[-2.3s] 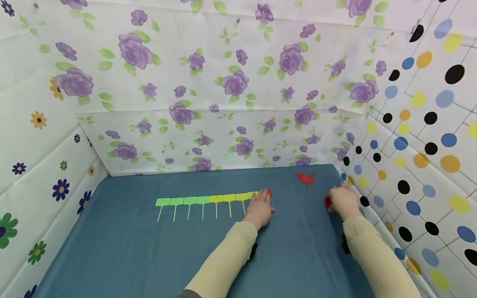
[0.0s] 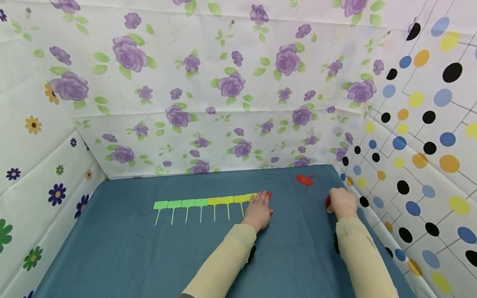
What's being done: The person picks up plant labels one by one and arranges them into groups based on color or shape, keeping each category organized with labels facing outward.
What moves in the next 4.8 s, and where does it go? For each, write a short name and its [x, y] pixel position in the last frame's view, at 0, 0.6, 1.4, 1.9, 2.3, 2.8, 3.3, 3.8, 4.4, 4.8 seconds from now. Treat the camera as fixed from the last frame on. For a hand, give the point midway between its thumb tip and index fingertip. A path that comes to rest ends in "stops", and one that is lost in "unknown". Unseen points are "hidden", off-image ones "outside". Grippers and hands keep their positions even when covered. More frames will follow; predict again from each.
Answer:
red plant label: [328, 202] [312, 197] [290, 191] [277, 193] stops
right hand: [327, 207] [329, 205] [293, 189] [280, 188] stops

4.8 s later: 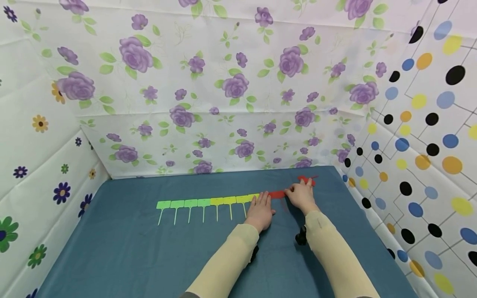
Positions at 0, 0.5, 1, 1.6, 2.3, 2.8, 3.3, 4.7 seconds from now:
red plant label: [310, 182] [310, 182] [310, 182] [309, 183] [309, 185] [308, 185] [311, 185] [291, 192]
right hand: [283, 189] [303, 185] [310, 181] [307, 184] [306, 186] [306, 186] [308, 186] [291, 189]

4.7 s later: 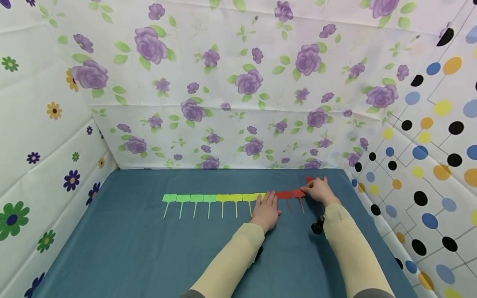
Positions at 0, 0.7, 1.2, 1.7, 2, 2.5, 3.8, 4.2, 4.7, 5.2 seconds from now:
red plant label: [309, 180] [309, 180] [309, 180] [309, 180] [309, 180] [309, 180] [311, 182] [312, 183] [315, 183] [323, 183]
right hand: [299, 191] [297, 190] [297, 189] [298, 191] [298, 190] [300, 187] [308, 181] [311, 185] [313, 188] [317, 188]

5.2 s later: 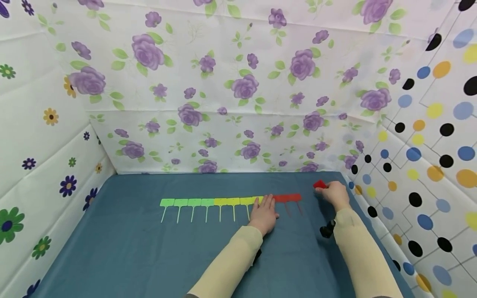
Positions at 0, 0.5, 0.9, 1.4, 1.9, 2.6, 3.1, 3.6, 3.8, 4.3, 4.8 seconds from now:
red plant label: [320, 185] [311, 191] [309, 193] [307, 195] stops
right hand: [314, 190] [310, 191] [309, 194] [309, 197] [308, 198] [309, 198] [309, 198] [311, 198] stops

